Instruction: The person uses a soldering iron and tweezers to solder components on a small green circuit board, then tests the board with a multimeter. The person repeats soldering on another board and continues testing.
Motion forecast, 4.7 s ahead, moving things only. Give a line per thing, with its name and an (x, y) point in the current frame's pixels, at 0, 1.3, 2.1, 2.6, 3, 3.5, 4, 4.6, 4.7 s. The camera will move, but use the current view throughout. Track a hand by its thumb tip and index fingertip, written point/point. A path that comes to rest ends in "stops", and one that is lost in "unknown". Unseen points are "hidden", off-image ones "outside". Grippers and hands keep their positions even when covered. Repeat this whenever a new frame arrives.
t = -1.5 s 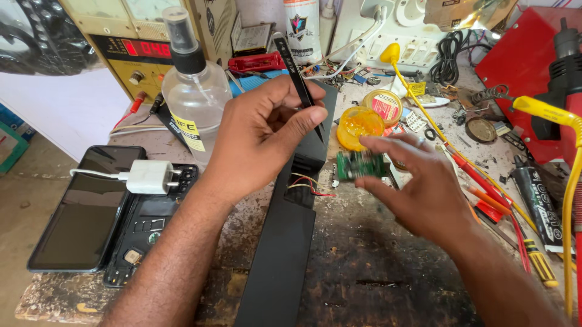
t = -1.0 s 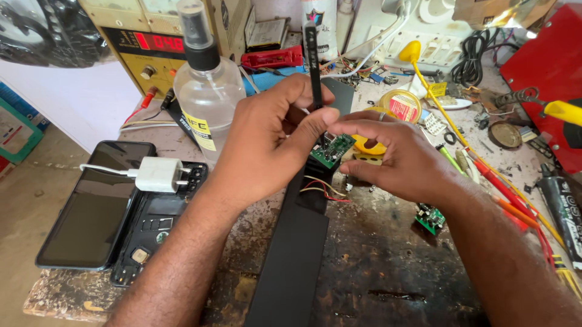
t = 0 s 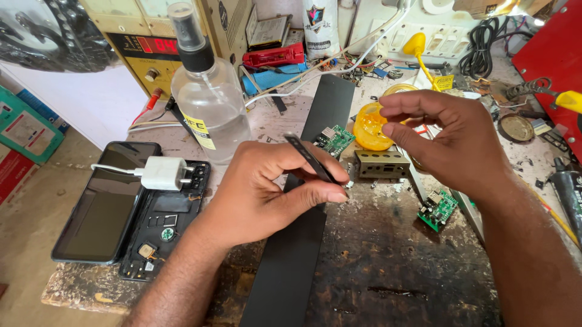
black tweezers: (316, 164) (259, 139) (256, 134) (254, 124) (268, 110) (260, 113) (256, 114) stops
yellow soldering iron: (570, 101) (570, 101) (570, 101) (570, 101) outside outside (505, 88) (526, 95) (530, 97)
thin red wire: hidden (315, 175) (304, 178) (307, 169) (309, 169) (306, 168) stops
left hand: (335, 191)/(337, 182) (284, 152)/(282, 144) (279, 144)/(277, 140) (280, 133)/(277, 132) (292, 124)/(290, 125) (284, 127)/(283, 127) (280, 127)/(277, 125) stops
right hand: (389, 131)/(387, 105) (331, 197)/(329, 198) (324, 171)/(316, 165) (455, 98)/(479, 61) (572, 117)/outside outside (488, 72)/(482, 90) (577, 101)/(539, 105) (578, 108)/(544, 107)

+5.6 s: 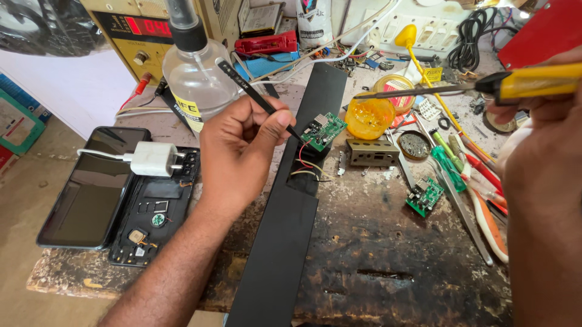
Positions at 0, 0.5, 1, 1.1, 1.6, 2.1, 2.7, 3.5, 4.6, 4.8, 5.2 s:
yellow soldering iron: (532, 83) (368, 117) (348, 117) (370, 122) (501, 89) (460, 91) (464, 97) (457, 99) (458, 102) (460, 103) (463, 103)
right hand: (573, 87)/(523, 90) (342, 149)/(347, 123) (328, 149)/(327, 129) (341, 135)/(346, 98) (547, 103)/(498, 91) (472, 72)/(472, 80) (453, 75)/(453, 93) (445, 74)/(446, 94) (449, 74)/(447, 98) (452, 74)/(446, 99) (460, 75)/(451, 97)

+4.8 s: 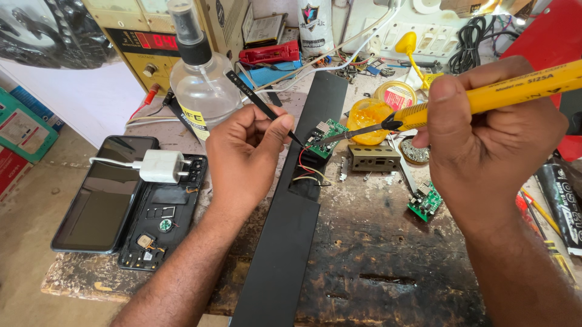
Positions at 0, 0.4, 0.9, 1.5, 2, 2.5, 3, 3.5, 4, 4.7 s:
yellow soldering iron: (449, 107) (452, 108) (450, 109) (447, 116) (449, 115) (447, 116) (447, 117) (451, 116) (449, 116) (466, 112)
right hand: (443, 80)/(440, 103) (451, 80)/(445, 101) (447, 81)/(446, 104) (433, 94)/(437, 118) (442, 94)/(446, 116) (438, 100)/(437, 122) (441, 97)/(441, 120) (448, 99)/(447, 113) (441, 95)/(441, 117) (472, 89)/(474, 102)

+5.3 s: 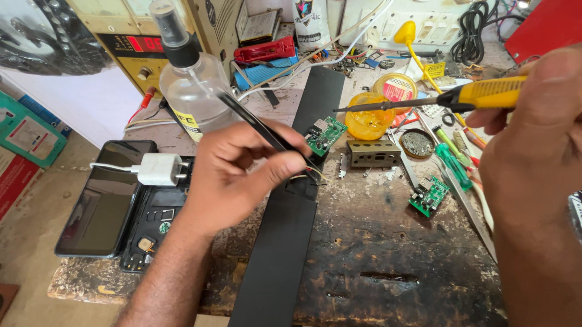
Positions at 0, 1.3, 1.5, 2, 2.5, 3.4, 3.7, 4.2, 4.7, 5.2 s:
black tweezers: (267, 134) (262, 114) (259, 113) (258, 114) (259, 115) (260, 114) (262, 114) (267, 115) (273, 117) (274, 119)
small green circuit board: (325, 134) (325, 134) (325, 134) (325, 134) (308, 139) (306, 139) (308, 140) (321, 136) stops
yellow soldering iron: (505, 92) (477, 102) (463, 113) (384, 107) (331, 125) (326, 121) (331, 121) (438, 79) (449, 122) (432, 124)
left hand: (295, 164)/(293, 148) (288, 129)/(284, 125) (285, 126)/(281, 126) (287, 130)/(280, 132) (286, 129)/(281, 127) (286, 129)/(282, 125) (287, 129)/(283, 127) (290, 128)/(284, 122) stops
right hand: (553, 93)/(517, 97) (511, 90)/(496, 100) (484, 102)/(478, 108) (356, 134)/(358, 113) (316, 150)/(315, 133) (314, 148)/(309, 126) (314, 148)/(313, 121) (426, 86)/(437, 58) (454, 113)/(454, 117) (426, 106)/(437, 117)

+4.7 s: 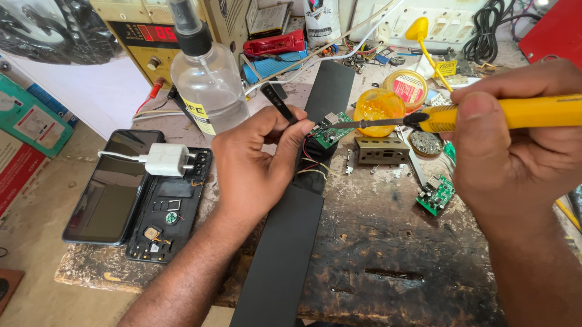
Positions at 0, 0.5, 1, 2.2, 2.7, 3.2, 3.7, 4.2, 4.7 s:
black tweezers: (285, 110) (286, 112) (289, 112) (291, 110) (292, 111) (259, 111) (294, 142) (310, 151) (292, 135)
yellow soldering iron: (468, 117) (450, 119) (449, 119) (454, 116) (474, 113) (532, 77) (524, 49) (535, 57) (364, 111)
left hand: (303, 123)/(298, 117) (306, 123)/(299, 117) (306, 124)/(301, 117) (309, 123)/(304, 116) (310, 123)/(303, 116) (293, 137)/(293, 120) (318, 163)/(318, 153) (327, 171)/(328, 162) (311, 158)/(310, 158)
right hand: (474, 108)/(473, 113) (445, 101)/(455, 112) (441, 102)/(450, 112) (449, 100)/(450, 107) (481, 92)/(475, 108) (561, 104)/(530, 90) (556, 105)/(522, 69) (492, 82)/(478, 59) (340, 144)/(349, 109)

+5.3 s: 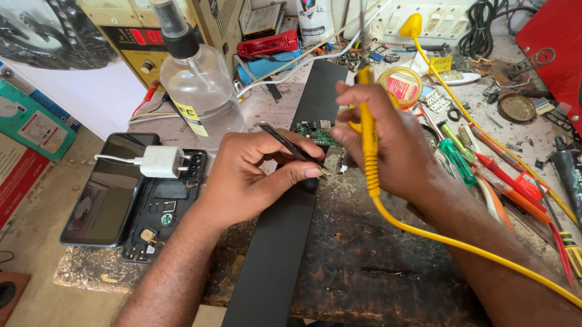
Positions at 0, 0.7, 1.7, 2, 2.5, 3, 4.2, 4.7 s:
black tweezers: (293, 148) (265, 117) (268, 120) (277, 124) (281, 124) (272, 119) (267, 116) (265, 118)
yellow soldering iron: (367, 111) (374, 108) (360, 117) (358, 119) (356, 121) (361, 120) (494, 74) (467, 104)
thin cream wire: (323, 170) (312, 154) (313, 156) (316, 158) (312, 162) stops
left hand: (312, 171)/(309, 164) (291, 133)/(284, 138) (295, 136)/(288, 141) (301, 142)/(298, 140) (306, 141)/(303, 136) (297, 133)/(293, 135) (293, 127)/(288, 127) (290, 127)/(287, 126)
right hand: (334, 134)/(348, 99) (337, 140)/(349, 106) (333, 151)/(339, 114) (330, 152)/(334, 118) (335, 144)/(336, 120) (327, 154)/(337, 117) (530, 77)/(504, 74) (482, 92)/(479, 89)

